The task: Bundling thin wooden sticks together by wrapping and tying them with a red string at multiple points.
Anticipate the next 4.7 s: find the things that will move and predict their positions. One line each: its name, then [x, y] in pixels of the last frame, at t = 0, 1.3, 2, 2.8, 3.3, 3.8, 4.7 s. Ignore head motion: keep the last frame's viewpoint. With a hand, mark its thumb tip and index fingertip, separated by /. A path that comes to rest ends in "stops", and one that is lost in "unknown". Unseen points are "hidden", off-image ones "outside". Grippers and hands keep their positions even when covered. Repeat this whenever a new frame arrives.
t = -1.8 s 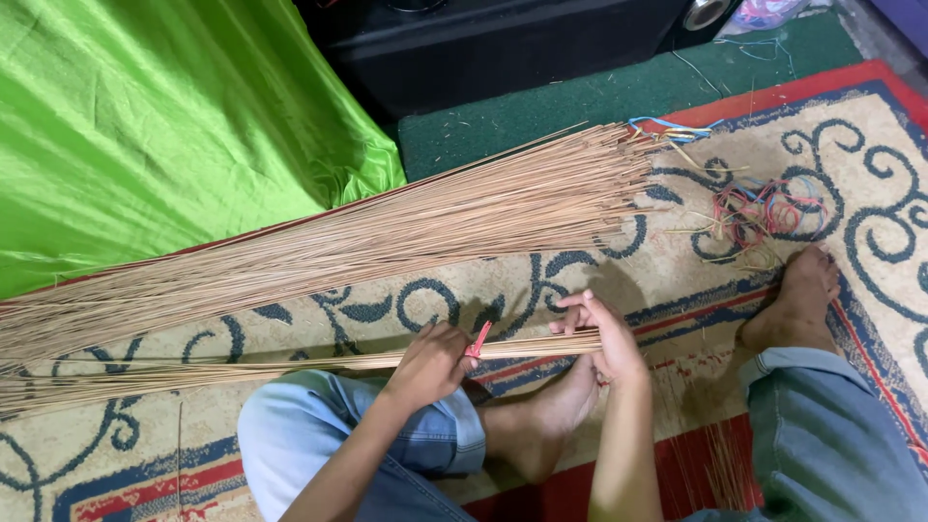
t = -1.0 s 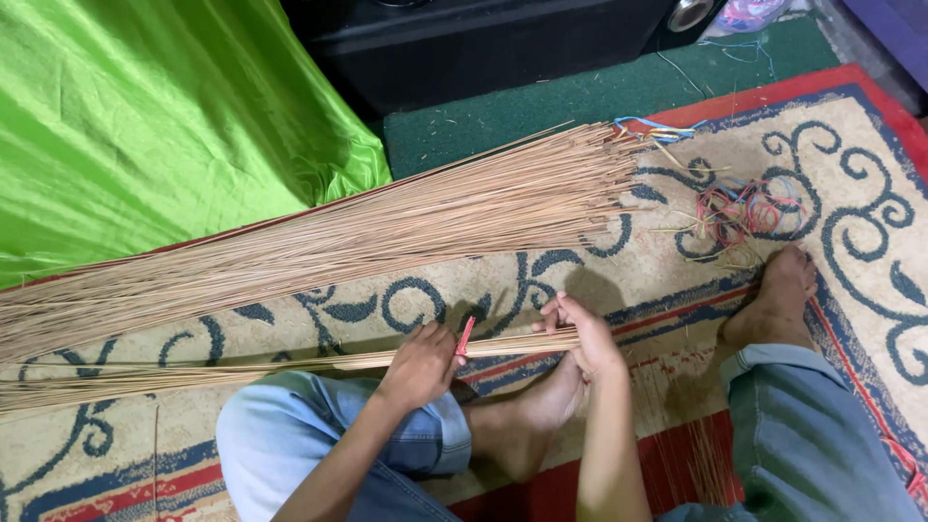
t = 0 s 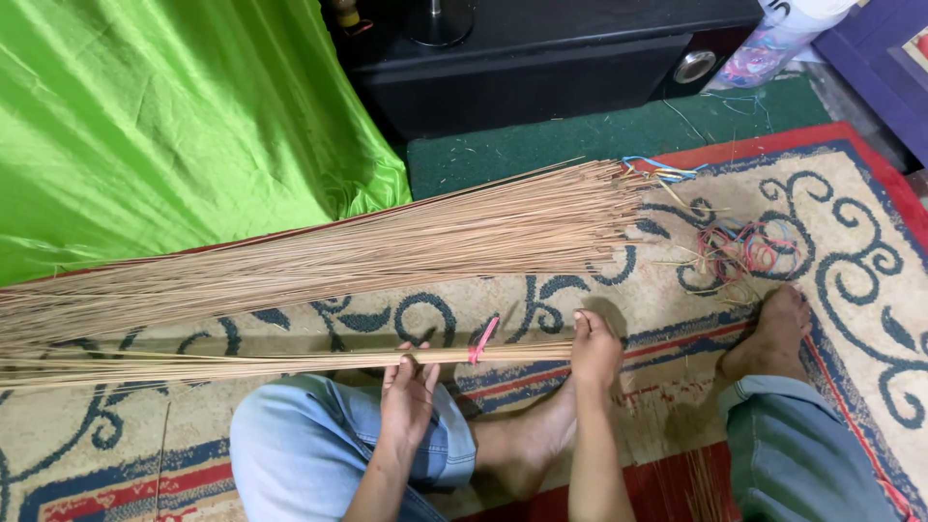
stick bundle tied with red string: [297, 362] [356, 169] [515, 146] [570, 153] [574, 154] [571, 153] [560, 163]
left hand: [409, 360]/[407, 346] [470, 334]/[469, 304] [488, 369]/[486, 339] [492, 359]/[488, 352] [492, 359]/[493, 346] [489, 350]/[490, 333] [485, 348]/[485, 334]
right hand: [579, 318]/[577, 315] [509, 355]/[507, 339] [502, 344]/[507, 324] [507, 350]/[510, 329] [499, 342]/[497, 320] [497, 345]/[498, 323] [485, 338]/[485, 313]

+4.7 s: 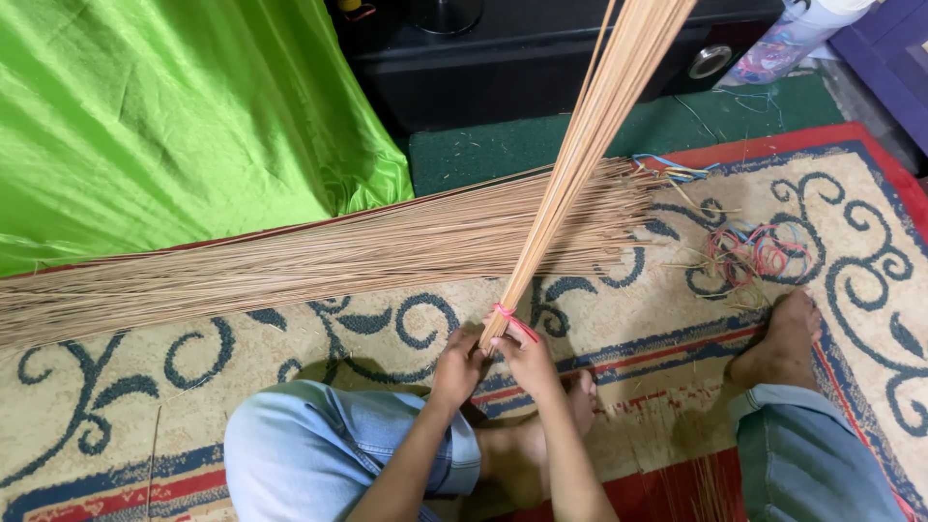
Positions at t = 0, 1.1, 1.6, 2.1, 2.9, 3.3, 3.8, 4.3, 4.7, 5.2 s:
stick bundle tied with red string: [573, 160] [445, 77] [374, 49] [336, 51] [328, 75] [336, 78] [328, 65] stops
left hand: [489, 349]/[488, 335] [443, 214]/[434, 196] [406, 164]/[398, 148] [387, 153]/[383, 141] [383, 159]/[374, 157] [385, 165]/[376, 161] [373, 181]/[373, 178] [402, 300]/[394, 271] [408, 300]/[396, 272] [389, 291]/[388, 286]
right hand: [490, 341]/[490, 314] [442, 203]/[444, 179] [403, 164]/[407, 146] [381, 153]/[390, 142] [397, 170]/[386, 140] [397, 172]/[395, 149] [422, 178]/[408, 174] [491, 267]/[483, 253] [502, 304]/[492, 279] [497, 311]/[496, 283]

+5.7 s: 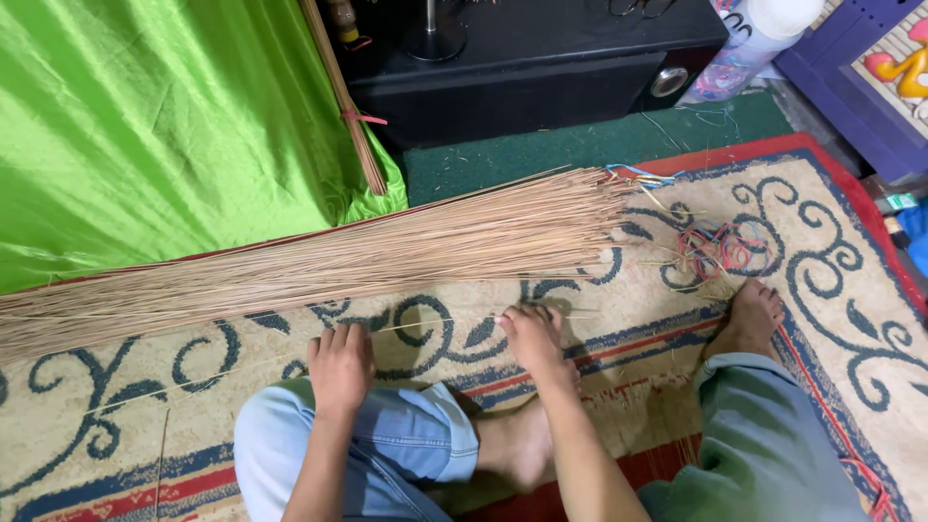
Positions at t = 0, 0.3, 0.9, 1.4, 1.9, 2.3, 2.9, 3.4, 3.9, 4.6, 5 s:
single thin wooden stick: [326, 342] [310, 371] [329, 372] [347, 377] [370, 392] [369, 382] [424, 383] [455, 367] [484, 381] [398, 400] [392, 412]
left hand: [365, 339]/[359, 339] [406, 363]/[399, 364] [385, 368]/[374, 373] [388, 372]/[369, 381] [405, 388]/[389, 394] [391, 377]/[381, 385] [415, 382]/[401, 399] [396, 379]/[391, 396] [392, 402]/[383, 417] [388, 398]/[382, 410] [420, 402]/[408, 415]
right hand: [497, 321]/[506, 324] [454, 357]/[456, 358] [513, 369]/[514, 373] [548, 381]/[547, 388] [535, 390]/[531, 388] [541, 368]/[538, 378] [514, 380]/[505, 380] [534, 371]/[524, 367] [543, 383]/[536, 369] [558, 393]/[549, 383] [525, 395]/[517, 387]

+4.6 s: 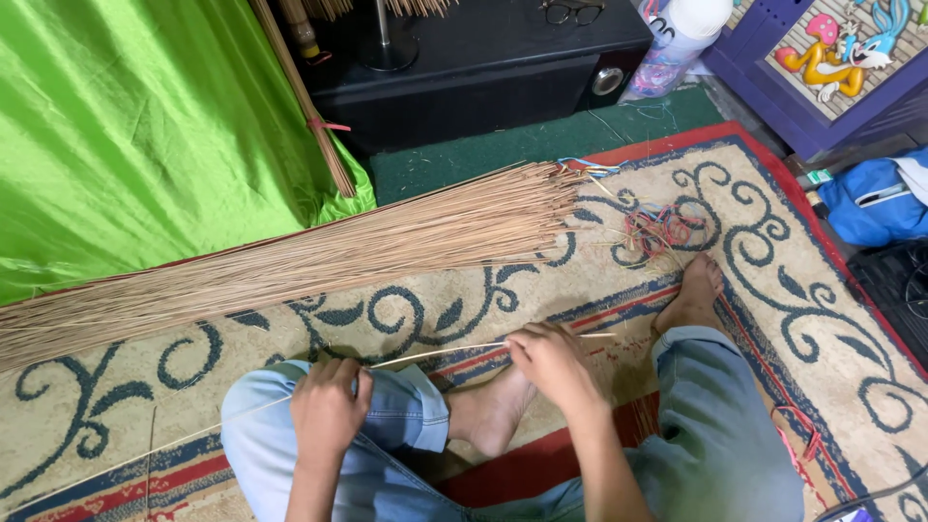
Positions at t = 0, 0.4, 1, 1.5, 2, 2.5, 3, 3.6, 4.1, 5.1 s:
single thin wooden stick: [370, 368] [365, 378] [413, 346] [405, 364] [383, 365] [421, 354] [412, 364] [399, 365] [391, 368] [368, 370]
left hand: [360, 367]/[355, 378] [389, 368]/[380, 381] [363, 364]/[359, 376] [397, 365]/[389, 380] [387, 365]/[377, 376] [382, 368]/[375, 379] [403, 372]/[397, 376] [392, 371]/[385, 378] [372, 373]/[368, 377] [379, 370]/[376, 377]
right hand: [513, 352]/[505, 344] [483, 355]/[476, 349] [504, 336]/[497, 331] [477, 350]/[470, 343] [510, 343]/[501, 334] [487, 354]/[480, 341] [484, 353]/[479, 342] [482, 353]/[475, 346] [504, 349]/[497, 345] [491, 350]/[486, 347]

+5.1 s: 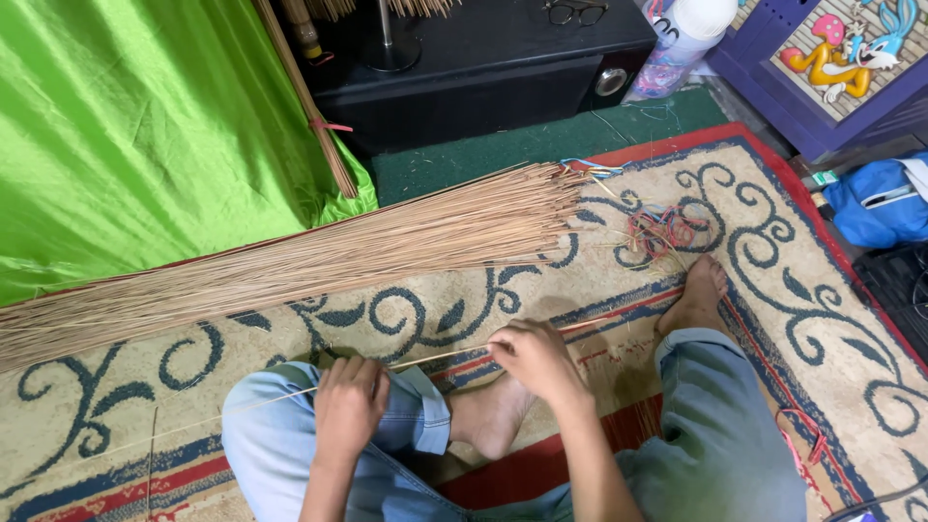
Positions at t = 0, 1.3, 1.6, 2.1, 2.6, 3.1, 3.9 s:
single thin wooden stick: [370, 371] [396, 350] [414, 355] [386, 349] [390, 343] [394, 359] [423, 351]
left hand: [380, 371]/[377, 378] [355, 368]/[349, 371] [373, 371]/[370, 373] [347, 364]/[348, 360] [346, 357]/[341, 361] [376, 367]/[369, 371] [380, 364]/[376, 371]
right hand: [493, 352]/[488, 348] [516, 333]/[511, 318] [497, 347]/[491, 333] [522, 329]/[520, 319] [510, 332]/[507, 317] [491, 343]/[487, 334] [500, 342]/[497, 338]

